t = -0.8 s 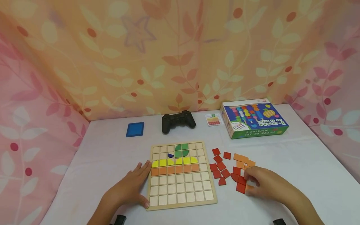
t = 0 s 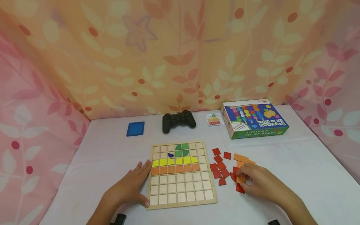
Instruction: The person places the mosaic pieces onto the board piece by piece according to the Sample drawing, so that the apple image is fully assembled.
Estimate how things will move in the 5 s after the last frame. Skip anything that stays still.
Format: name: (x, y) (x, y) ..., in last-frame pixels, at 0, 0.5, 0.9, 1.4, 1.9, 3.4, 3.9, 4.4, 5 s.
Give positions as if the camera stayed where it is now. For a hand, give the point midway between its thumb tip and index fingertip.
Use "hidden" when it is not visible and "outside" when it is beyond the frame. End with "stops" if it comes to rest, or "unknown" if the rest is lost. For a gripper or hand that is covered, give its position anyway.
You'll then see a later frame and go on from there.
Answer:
orange square tile: (241, 179) (200, 172) (171, 178) (154, 181) stops
orange square tile: (237, 157) (237, 157) (237, 157) (237, 157) (237, 157) (236, 154) (225, 153) (200, 159) (166, 177)
right hand: (237, 184) (197, 175) (169, 180) (151, 182) (156, 183) (232, 157) (220, 156) (196, 161) (164, 178)

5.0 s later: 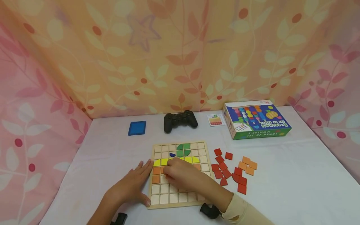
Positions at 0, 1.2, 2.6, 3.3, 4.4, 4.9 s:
orange square tile: (242, 166) (242, 166) (240, 161) (215, 161) (172, 179) (173, 178)
right hand: (166, 178) (173, 179) (236, 163) (211, 165) (170, 185) (205, 169)

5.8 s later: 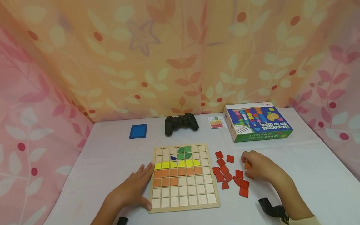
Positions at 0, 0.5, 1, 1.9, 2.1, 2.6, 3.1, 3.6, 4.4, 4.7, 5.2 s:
orange square tile: (248, 166) (239, 164) (222, 167) (182, 181) stops
orange square tile: (245, 158) (245, 158) (245, 158) (245, 158) (245, 158) (242, 155) (242, 154) (232, 154) (186, 182) (191, 180) (191, 180)
right hand: (243, 170) (235, 166) (218, 170) (180, 185) (189, 182) (236, 158) (239, 156) (228, 156) (186, 185) (194, 182) (239, 172)

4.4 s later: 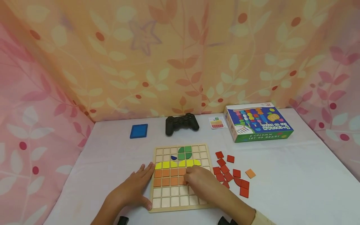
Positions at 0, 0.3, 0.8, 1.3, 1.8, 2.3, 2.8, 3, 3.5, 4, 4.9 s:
orange square tile: (250, 173) (250, 173) (249, 172) (248, 171) (245, 168) (224, 173) (199, 180) stops
right hand: (186, 184) (194, 181) (239, 172) (244, 174) (240, 172) (220, 177) (196, 186) (196, 184) (196, 183) (202, 176) (214, 157)

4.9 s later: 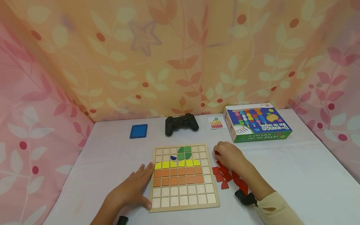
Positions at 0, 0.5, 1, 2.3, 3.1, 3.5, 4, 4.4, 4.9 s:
red square tile: (217, 154) (208, 159) (170, 189) (156, 189) stops
red square tile: (219, 163) (219, 163) (219, 163) hidden (216, 158) (191, 170) (163, 190) (162, 192) (164, 188)
right hand: (214, 157) (203, 161) (166, 192) (210, 163) (211, 161) (188, 174) (163, 196) (161, 197) (168, 194)

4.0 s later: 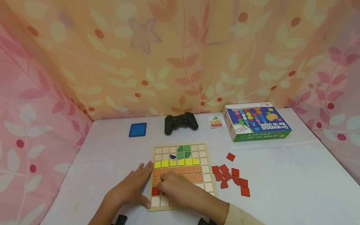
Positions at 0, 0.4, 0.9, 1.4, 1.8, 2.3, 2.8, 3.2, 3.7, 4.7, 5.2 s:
wooden mosaic grid board: (182, 176) (182, 176) (182, 176) (182, 176) (182, 176) (182, 176) (182, 176) (184, 170) (185, 165) (186, 161) (186, 161)
red square tile: (231, 157) (231, 157) (231, 157) (230, 156) (230, 156) (228, 155) (214, 159) (209, 155) (207, 153) (179, 171) (178, 173)
right hand: (162, 196) (160, 197) (167, 193) (211, 160) (228, 160) (225, 159) (210, 161) (206, 158) (205, 155) (176, 174) (182, 175)

